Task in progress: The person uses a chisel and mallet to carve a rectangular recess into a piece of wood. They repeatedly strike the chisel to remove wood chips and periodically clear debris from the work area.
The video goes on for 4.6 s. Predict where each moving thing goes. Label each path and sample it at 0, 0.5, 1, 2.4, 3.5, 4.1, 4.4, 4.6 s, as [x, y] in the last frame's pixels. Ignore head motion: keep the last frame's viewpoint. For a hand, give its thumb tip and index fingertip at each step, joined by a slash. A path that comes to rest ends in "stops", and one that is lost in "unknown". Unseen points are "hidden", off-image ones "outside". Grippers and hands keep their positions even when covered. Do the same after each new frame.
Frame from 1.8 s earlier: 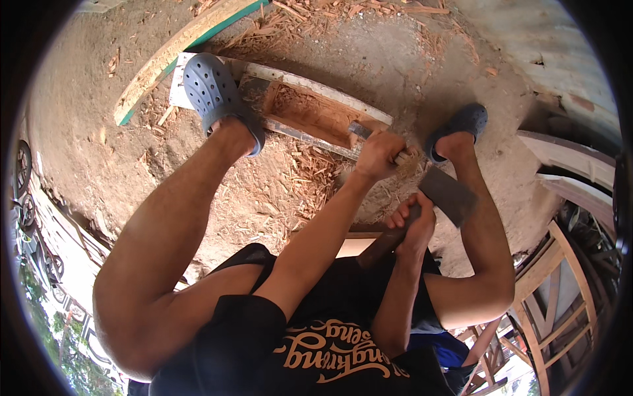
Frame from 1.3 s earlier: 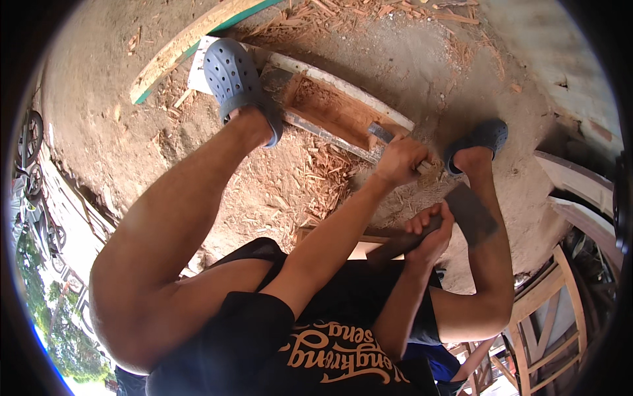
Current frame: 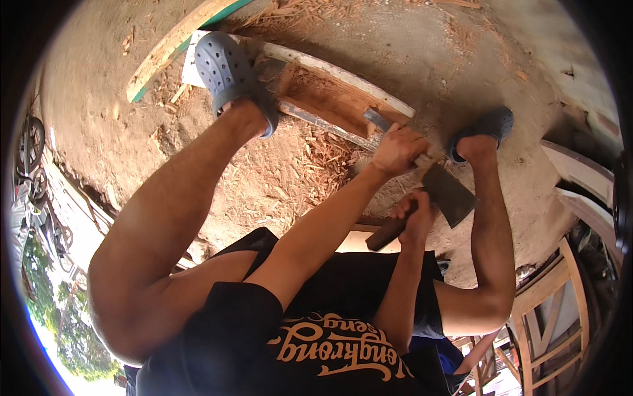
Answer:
chisel with frayed wooden handle: [400, 141] [397, 142] [396, 140] [393, 143] [379, 138] [322, 98] [337, 105] [299, 91]
hatchet with dark wooden handle: [420, 206] [424, 215] [436, 215] [429, 221] [387, 261] [366, 251] stops
left hand: [418, 158]/[420, 154] [418, 159]/[420, 156] [417, 156]/[419, 151] [411, 160]/[411, 158] [377, 153]/[386, 144] [338, 100]/[333, 89] [355, 106]/[343, 97] [299, 76]/[300, 73]
right hand: [420, 189]/[416, 195] [427, 196]/[421, 204] [435, 191]/[429, 198] [427, 203]/[423, 211] [387, 247]/[383, 252] [365, 239]/[363, 243] [363, 235]/[364, 239] [362, 234]/[363, 237]

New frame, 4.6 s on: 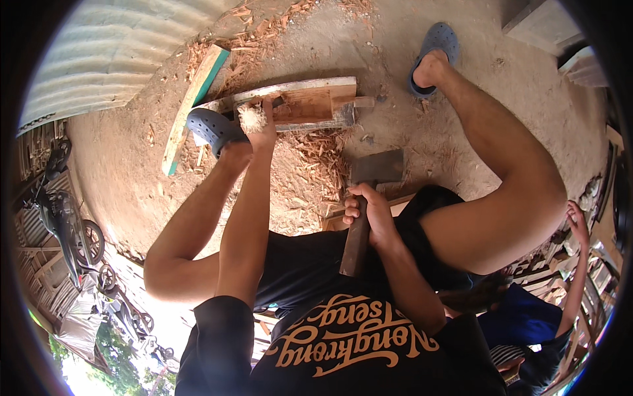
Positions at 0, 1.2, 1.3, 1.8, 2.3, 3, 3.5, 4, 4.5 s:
chisel with frayed wooden handle: [261, 111] [311, 109] [313, 108] [314, 103] [320, 105] [334, 94] [350, 97] [341, 90] [334, 92]
hatchet with dark wooden handle: [364, 199] [362, 197] [363, 196] [365, 196] [367, 193] [355, 133] [366, 131] [364, 136] [363, 140]
left hand: [254, 101]/[257, 100] [323, 111]/[312, 105] [321, 109]/[312, 103] [324, 112]/[320, 103] [327, 112]/[320, 100] [339, 101]/[331, 88] [358, 102]/[351, 89] [352, 95]/[339, 82] [344, 100]/[331, 87]
right hand: [352, 188]/[357, 193] [350, 189]/[353, 195] [351, 188]/[354, 195] [351, 190]/[358, 196] [351, 190]/[358, 196] [344, 121]/[350, 133] [351, 125]/[358, 136] [351, 128]/[358, 132] [350, 130]/[357, 133]

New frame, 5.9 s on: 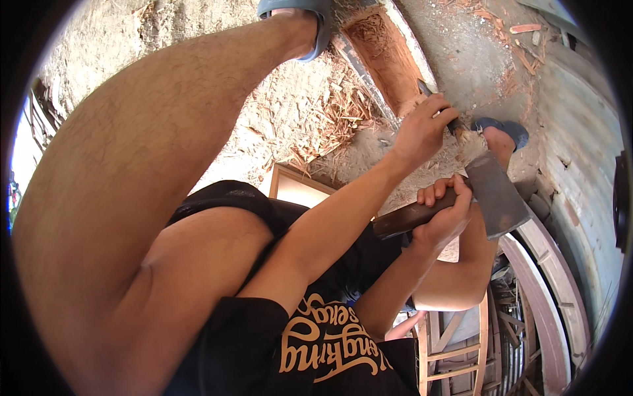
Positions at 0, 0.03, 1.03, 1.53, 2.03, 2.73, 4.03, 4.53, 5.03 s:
chisel with frayed wooden handle: [445, 113] [445, 112] [446, 112] [441, 100] [437, 105] [437, 103] [404, 70] [400, 73] [386, 47]
hatchet with dark wooden handle: [459, 201] [457, 200] [472, 204] [464, 202] [460, 200] [466, 207] [405, 220] [388, 207] [385, 202]
left hand: [446, 122]/[459, 114] [445, 121]/[458, 113] [443, 119]/[457, 109] [440, 109]/[453, 96] [438, 117]/[451, 106] [433, 111]/[446, 98] [421, 90]/[423, 79] [406, 86]/[409, 79] [393, 58]/[400, 51]
right hand: [460, 178]/[451, 181] [458, 178]/[450, 180] [478, 177]/[464, 186] [466, 178]/[455, 184] [455, 175]/[451, 174] [465, 175]/[459, 180] [406, 207]/[400, 210] [386, 196]/[380, 198] [382, 192]/[376, 197]

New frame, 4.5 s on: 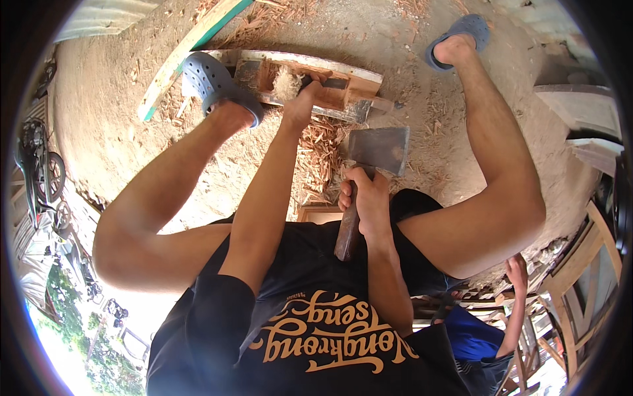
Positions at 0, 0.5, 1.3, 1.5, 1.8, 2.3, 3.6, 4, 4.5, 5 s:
chisel with frayed wooden handle: [308, 82] [279, 78] [324, 90] [365, 103] [366, 98] [375, 94] [376, 102] [378, 97] [368, 95] [381, 98]
hatchet with dark wooden handle: [363, 179] [360, 176] [356, 175] [367, 178] [383, 178] [405, 175] [421, 150] [425, 155] [424, 153] [432, 161]
left hand: [321, 86]/[317, 80] [294, 79]/[288, 72] [341, 87]/[342, 79] [372, 108]/[373, 95] [373, 106]/[379, 94] [379, 101]/[386, 87] [384, 107]/[391, 97] [383, 103]/[391, 95] [376, 102]/[383, 93] [388, 102]/[394, 92]
right hand: [349, 170]/[349, 176] [345, 169]/[347, 177] [342, 166]/[344, 173] [354, 166]/[356, 174] [373, 164]/[372, 171] [399, 158]/[393, 167] [419, 131]/[415, 142] [420, 136]/[414, 146] [419, 131]/[414, 142] [431, 139]/[426, 149]

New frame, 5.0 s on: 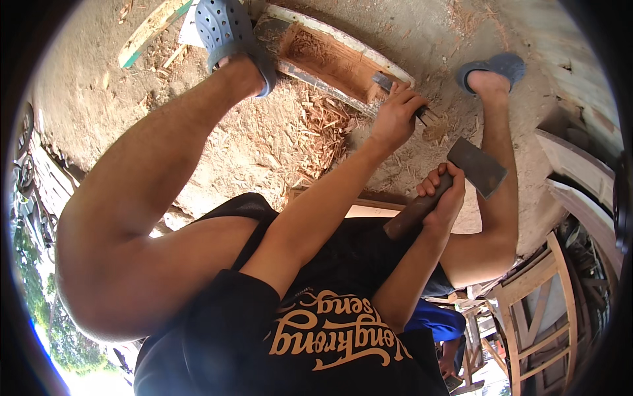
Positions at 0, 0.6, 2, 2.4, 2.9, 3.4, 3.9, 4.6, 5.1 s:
chisel with frayed wooden handle: [409, 104] [406, 101] [393, 93] [394, 91] [378, 85] [406, 113] [394, 100] [395, 106] [394, 106]
hatchet with dark wooden handle: [446, 183] [434, 174] [432, 170] [438, 166] [422, 156] [440, 195] [442, 196] [432, 186] [421, 185]
left hand: [415, 109]/[425, 103] [412, 108]/[423, 102] [401, 102]/[412, 96] [401, 101]/[411, 95] [387, 89]/[394, 83] [410, 120]/[419, 117] [395, 104]/[398, 94] [399, 110]/[401, 99] [397, 109]/[399, 100]
right hand: [451, 164]/[444, 171] [436, 155]/[429, 162] [433, 152]/[427, 159] [436, 144]/[430, 153] [423, 136]/[418, 141] [444, 176]/[436, 182] [450, 179]/[436, 185] [433, 163]/[423, 174] [425, 163]/[416, 173]

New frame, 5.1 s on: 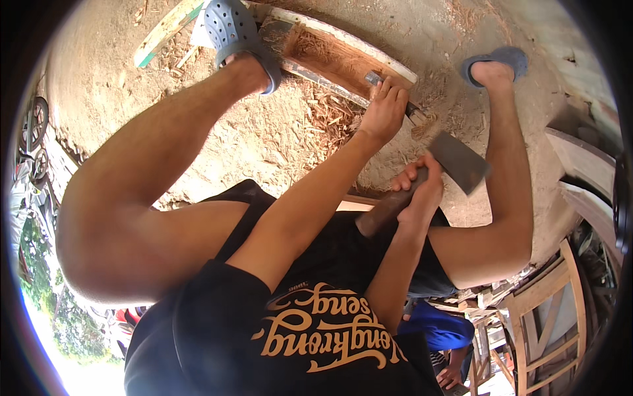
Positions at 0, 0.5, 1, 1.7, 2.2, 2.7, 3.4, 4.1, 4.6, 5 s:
chisel with frayed wooden handle: [400, 101] [397, 101] [388, 91] [395, 99] [401, 97] [404, 95] [400, 99] [395, 93] [406, 103] [407, 106]
hatchet with dark wooden handle: [426, 177] [421, 174] [430, 168] [414, 171] [420, 188] [437, 165] [441, 170] [423, 161] [454, 169] [452, 178]
left hand: [402, 103]/[404, 95] [400, 100]/[401, 92] [390, 93]/[392, 83] [391, 104]/[400, 92] [404, 107]/[408, 90] [423, 100]/[413, 90] [413, 102]/[408, 98] [406, 94]/[404, 87] [417, 103]/[413, 97] [417, 112]/[415, 103]
right hand: [429, 155]/[421, 165] [428, 152]/[422, 161] [434, 146]/[427, 154] [413, 153]/[410, 157] [409, 177]/[408, 173] [432, 150]/[428, 147] [439, 153]/[435, 156] [420, 144]/[414, 152] [459, 152]/[451, 155] [460, 160]/[449, 162]

